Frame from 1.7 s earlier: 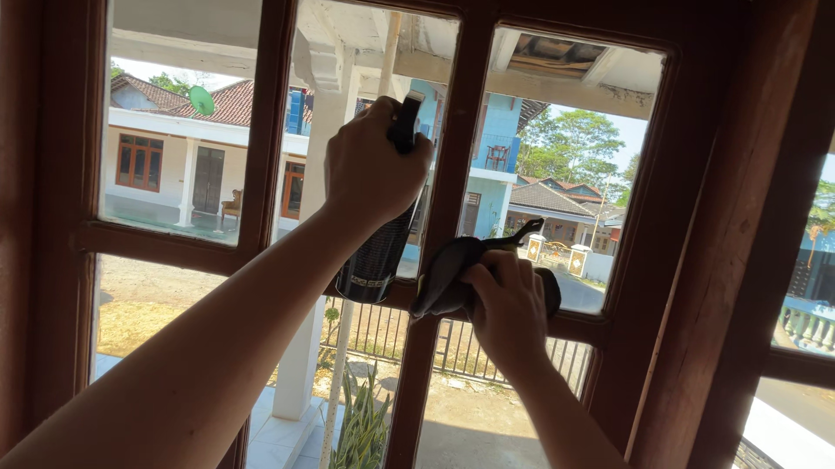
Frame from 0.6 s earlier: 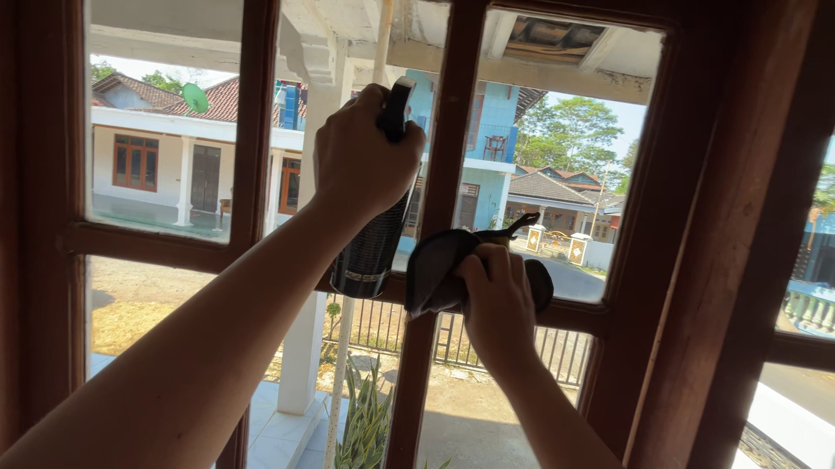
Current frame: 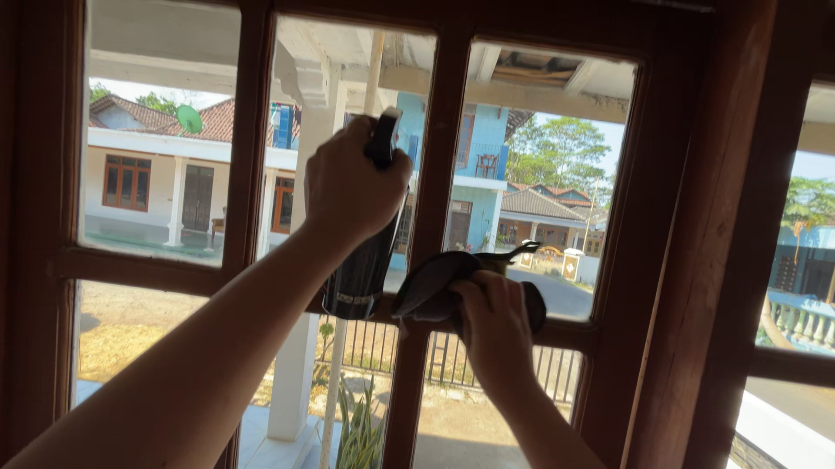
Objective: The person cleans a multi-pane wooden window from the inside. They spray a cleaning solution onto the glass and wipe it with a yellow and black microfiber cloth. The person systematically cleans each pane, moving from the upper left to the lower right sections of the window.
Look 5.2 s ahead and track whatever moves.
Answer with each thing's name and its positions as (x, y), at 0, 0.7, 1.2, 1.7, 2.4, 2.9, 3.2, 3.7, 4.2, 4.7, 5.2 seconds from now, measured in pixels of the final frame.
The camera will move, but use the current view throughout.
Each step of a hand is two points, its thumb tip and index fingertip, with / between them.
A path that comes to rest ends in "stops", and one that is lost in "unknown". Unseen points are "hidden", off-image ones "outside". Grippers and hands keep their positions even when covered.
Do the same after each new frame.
yellow and black microfiber cloth: (466, 290) (472, 205) (490, 110) (603, 73) (580, 72) (497, 75) (477, 236) (514, 73) (493, 255) (534, 195) (573, 108)
right hand: (467, 308)/(463, 286) (471, 224)/(476, 192) (478, 128)/(488, 93) (592, 91)/(614, 66) (575, 79)/(590, 57) (490, 94)/(489, 66) (470, 255)/(472, 220) (509, 95)/(519, 57) (475, 282)/(488, 246) (513, 202)/(540, 177) (560, 122)/(579, 98)

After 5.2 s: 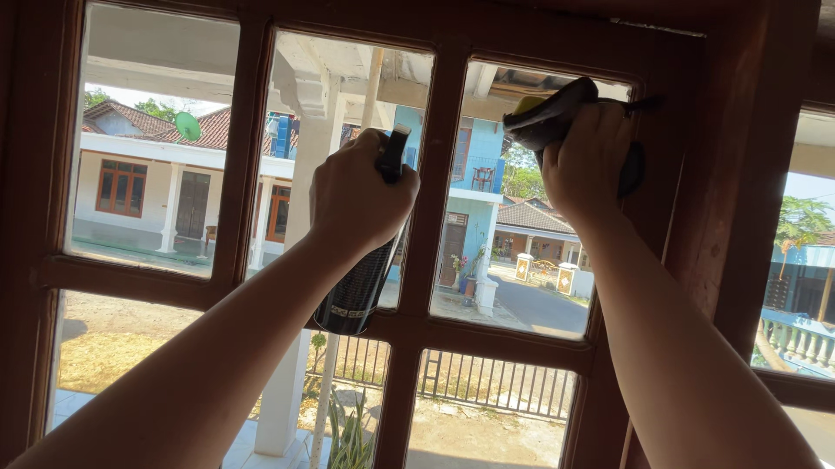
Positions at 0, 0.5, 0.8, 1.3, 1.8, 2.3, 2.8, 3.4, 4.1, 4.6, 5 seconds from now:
black spray bottle: (367, 237) (371, 236) (371, 238) (371, 239) (367, 240) (365, 237) (367, 233) (368, 234) (368, 226) (384, 280) (435, 313)
yellow and black microfiber cloth: (571, 128) (565, 206) (577, 188) (531, 136) (553, 87) (604, 170) (585, 244) (552, 285) (455, 312) (579, 345) (569, 381)
left hand: (406, 168)/(389, 164) (415, 174)/(397, 163) (412, 171)/(397, 166) (413, 171)/(394, 165) (406, 170)/(391, 166) (405, 169)/(387, 170) (407, 168)/(388, 167) (406, 167)/(389, 164) (414, 166)/(395, 158) (421, 220)/(416, 199) (465, 253)/(454, 256)
right hand: (559, 140)/(577, 118) (543, 208)/(567, 183) (557, 191)/(582, 165) (510, 148)/(534, 119) (555, 107)/(550, 85) (594, 193)/(599, 165) (577, 249)/(582, 230) (554, 294)/(566, 267) (456, 321)/(451, 301) (570, 361)/(587, 337) (551, 381)/(559, 354)

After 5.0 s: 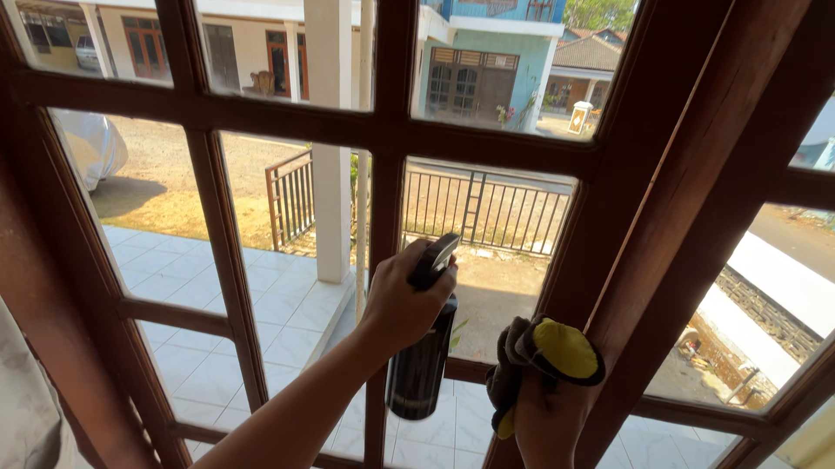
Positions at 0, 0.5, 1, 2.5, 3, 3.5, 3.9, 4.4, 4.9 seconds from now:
black spray bottle: (423, 331) (388, 308) (359, 307) (350, 283) (348, 295) (349, 299) (347, 299) (352, 299) (347, 309)
yellow and black microfiber cloth: (545, 365) (480, 212) (523, 217) (489, 287) (510, 238) (539, 219) (553, 192) (514, 269) (518, 300)
left hand: (452, 273)/(443, 271) (416, 244)/(408, 235) (379, 253)/(378, 244) (367, 243)/(371, 229) (367, 253)/(369, 239) (366, 255)/(368, 241) (364, 253)/(366, 240) (368, 253)/(368, 239) (364, 260)/(365, 246)
right hand: (530, 363)/(541, 341) (469, 220)/(479, 201) (508, 227)/(542, 190) (474, 282)/(497, 262) (503, 245)/(507, 234) (533, 233)/(537, 214) (553, 206)/(549, 192) (515, 287)/(502, 255) (521, 314)/(511, 284)

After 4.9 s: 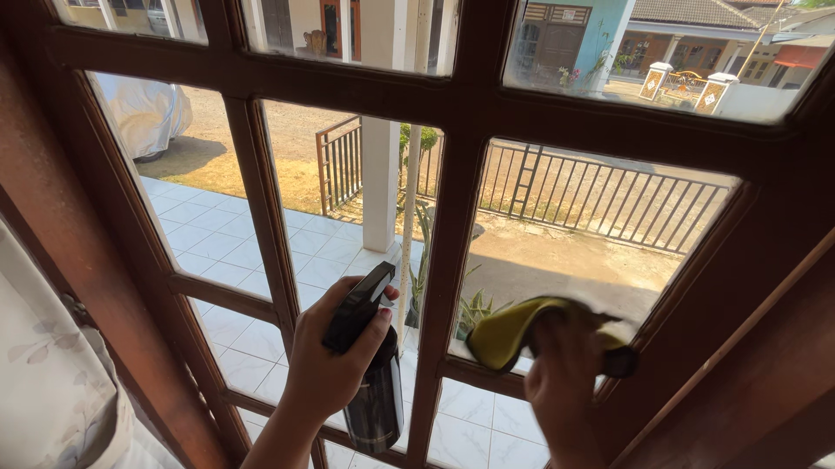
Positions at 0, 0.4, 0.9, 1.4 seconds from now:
yellow and black microfiber cloth: (545, 334) (518, 199) (526, 201) (546, 197)
right hand: (547, 346)/(540, 318) (500, 223)/(501, 192) (502, 220)/(515, 189) (533, 214)/(547, 185)

